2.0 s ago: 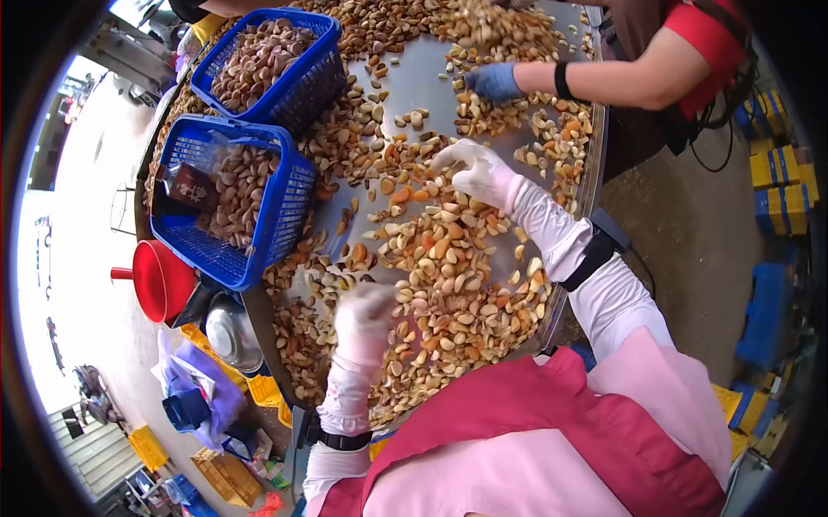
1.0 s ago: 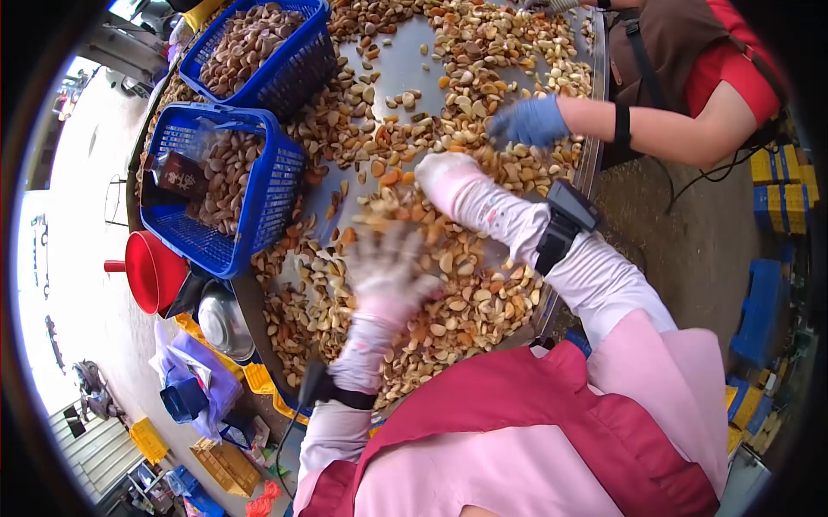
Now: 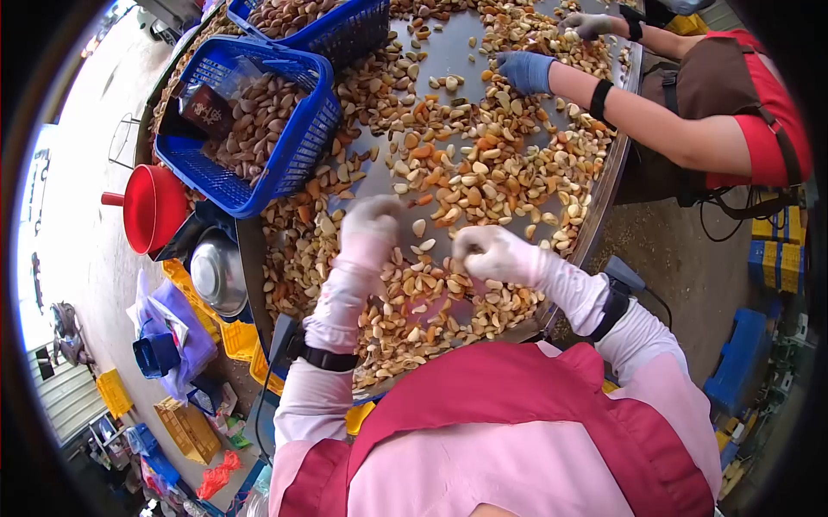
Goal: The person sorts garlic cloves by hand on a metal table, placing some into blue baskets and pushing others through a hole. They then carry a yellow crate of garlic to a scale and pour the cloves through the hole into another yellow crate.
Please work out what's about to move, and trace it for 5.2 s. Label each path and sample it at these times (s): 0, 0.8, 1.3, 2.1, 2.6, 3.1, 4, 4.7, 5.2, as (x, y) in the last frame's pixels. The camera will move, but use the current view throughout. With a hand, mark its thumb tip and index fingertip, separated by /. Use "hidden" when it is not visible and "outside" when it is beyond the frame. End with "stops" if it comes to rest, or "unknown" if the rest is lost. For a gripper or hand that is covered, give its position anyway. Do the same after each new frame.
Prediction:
left hand: (388, 217)/(395, 211) (233, 127)/(228, 118) (439, 307)/(443, 266) (333, 332)/(324, 325) (383, 229)/(382, 226) (403, 193)/(399, 165) (510, 287)/(521, 259) (408, 223)/(403, 194) (392, 283)/(385, 277)
right hand: (467, 264)/(461, 264) (231, 106)/(229, 88) (478, 300)/(455, 250) (395, 318)/(382, 303) (437, 138)/(431, 123) (524, 169)/(536, 130) (439, 157)/(431, 143) (468, 258)/(460, 251) (408, 252)/(408, 249)

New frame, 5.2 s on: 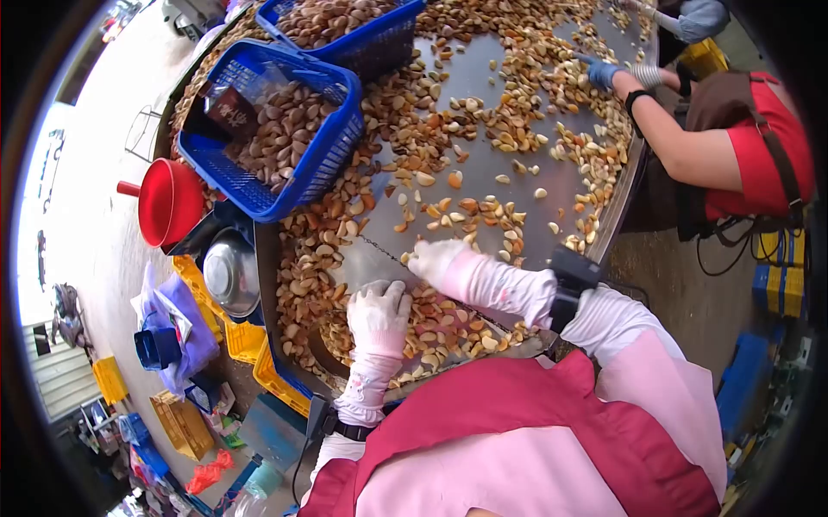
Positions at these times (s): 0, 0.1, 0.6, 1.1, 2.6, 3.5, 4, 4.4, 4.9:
left hand: (405, 296)/(399, 290) (391, 294)/(384, 286) (330, 221)/(306, 205) (315, 348)/(308, 343) (417, 245)/(418, 239) (408, 234)/(405, 226) (482, 262)/(474, 242) (358, 299)/(344, 286) (354, 305)/(345, 302)
right hand: (422, 267)/(422, 264) (419, 270)/(420, 267) (405, 109)/(422, 74) (360, 298)/(349, 280) (481, 292)/(472, 294) (454, 236)/(448, 227) (418, 67)/(422, 53) (462, 184)/(459, 154) (430, 351)/(403, 311)

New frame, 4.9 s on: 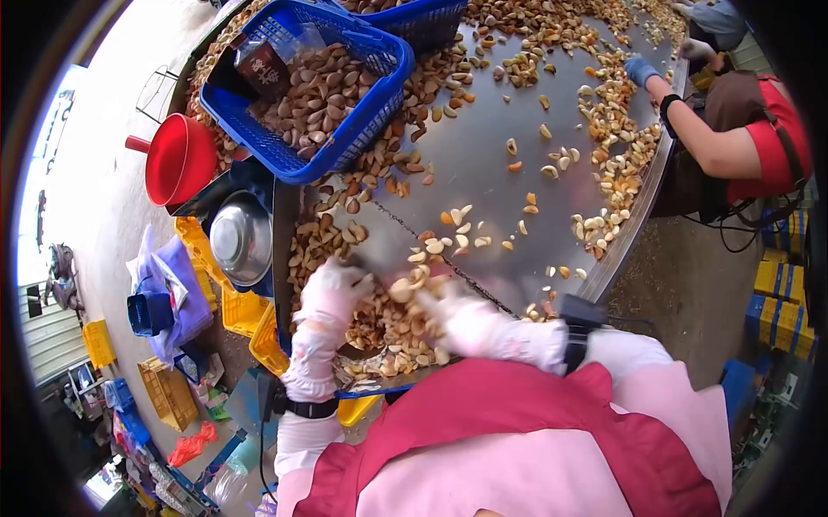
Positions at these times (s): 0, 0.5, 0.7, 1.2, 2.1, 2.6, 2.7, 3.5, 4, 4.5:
yellow crate of garlic: (269, 344) (269, 344) (269, 344) (269, 344) (289, 386) (289, 396) (287, 400) (284, 388) (294, 367) (271, 360)
left hand: (373, 282)/(362, 279) (348, 269)/(339, 244) (333, 343)/(334, 330) (377, 307)/(370, 295) (382, 364)/(360, 361) (369, 386)/(353, 380) (365, 390)/(350, 382) (298, 398)/(284, 392) (295, 370)/(292, 363) (294, 372)/(294, 362)
right hand: (447, 337)/(422, 293) (373, 276)/(351, 228) (417, 358)/(367, 333) (334, 327)/(317, 322) (377, 370)/(353, 376) (292, 299)/(295, 282) (304, 347)/(300, 332) (333, 374)/(319, 370) (416, 316)/(415, 310) (372, 283)/(372, 270)

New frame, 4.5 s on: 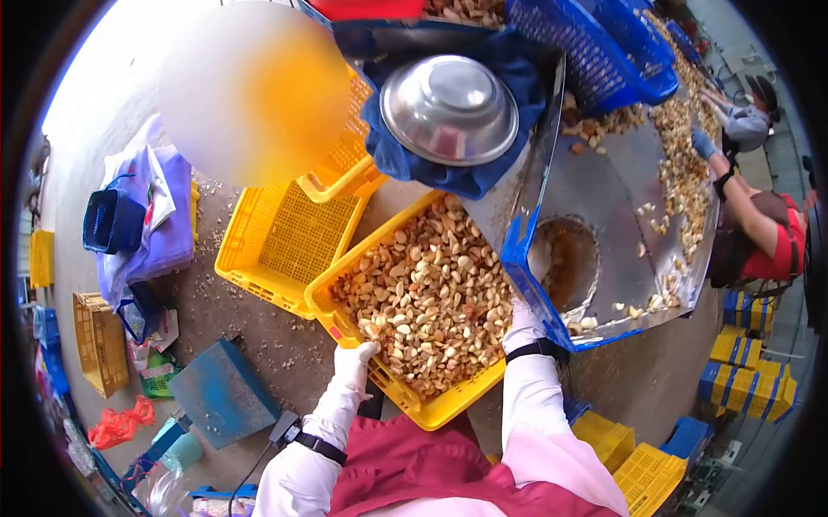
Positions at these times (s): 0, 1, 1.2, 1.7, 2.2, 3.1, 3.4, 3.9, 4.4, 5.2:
yellow crate of garlic: (424, 300) (424, 301) (427, 304) (433, 308) (434, 309) (419, 339) (418, 350) (402, 352) (320, 412) (242, 411)
left hand: (374, 343)/(370, 329) (374, 341)/(369, 331) (372, 342)/(368, 331) (377, 347)/(371, 330) (372, 339)/(378, 339) (354, 410)/(348, 406) (344, 415)/(342, 410) (332, 431)/(332, 429) (266, 499)/(265, 490) (256, 488)/(256, 486)
right hand: (518, 242)/(523, 228) (468, 258)/(483, 263) (478, 295)/(481, 295) unknown

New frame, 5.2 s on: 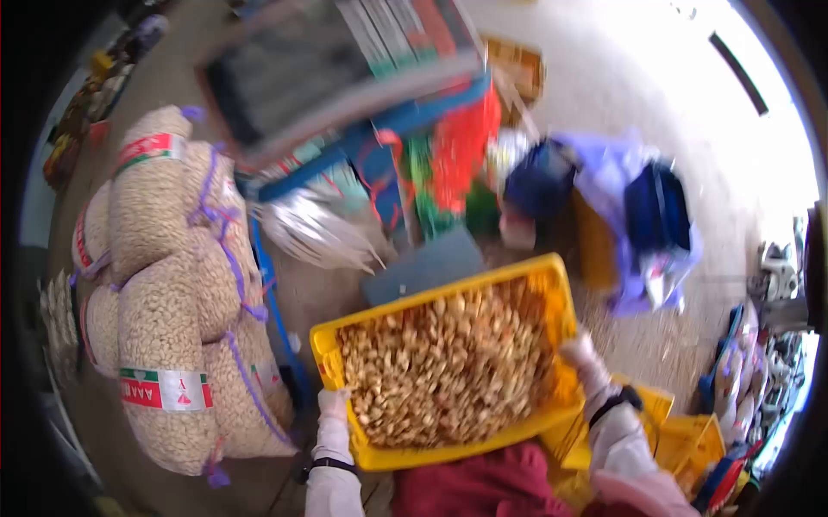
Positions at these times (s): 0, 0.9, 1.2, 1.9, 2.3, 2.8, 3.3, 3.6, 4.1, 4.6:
yellow crate of garlic: (446, 364) (480, 367) (574, 506) stops
empty yellow crate: (627, 420) (627, 420) (625, 424) (663, 469) outside outside outside outside stops
left hand: (342, 384)/(341, 379) (347, 390)/(338, 378) (507, 445)/(514, 437) (626, 454)/(629, 434) outside outside outside outside unknown
right hand: (556, 336)/(555, 324) (572, 462)/(579, 468) (565, 451)/(578, 442) (608, 489)/(611, 477) outside outside outside outside unknown

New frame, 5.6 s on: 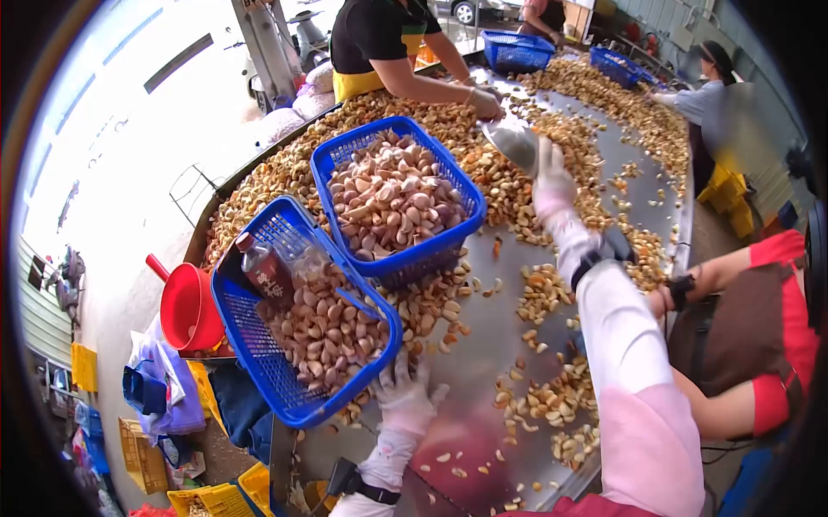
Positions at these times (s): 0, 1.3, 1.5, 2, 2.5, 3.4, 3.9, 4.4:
stainless steel bowl: (514, 142) (532, 216) (514, 286) (552, 400) (507, 448) (237, 429) (242, 433) (249, 442)
left hand: (441, 388)/(421, 356) (464, 366)/(433, 333) (489, 348)/(456, 315) (441, 480)/(436, 449) (509, 468)/(511, 449) (244, 459)/(226, 445) (274, 442)/(264, 439) (435, 494)/(440, 484)
right hand: (547, 169)/(542, 138) (556, 241)/(542, 207) (553, 318)/(529, 281) (587, 414)/(581, 399) (557, 436)/(559, 420) (466, 480)/(464, 471) (488, 469)/(485, 465) (482, 489)/(482, 485)

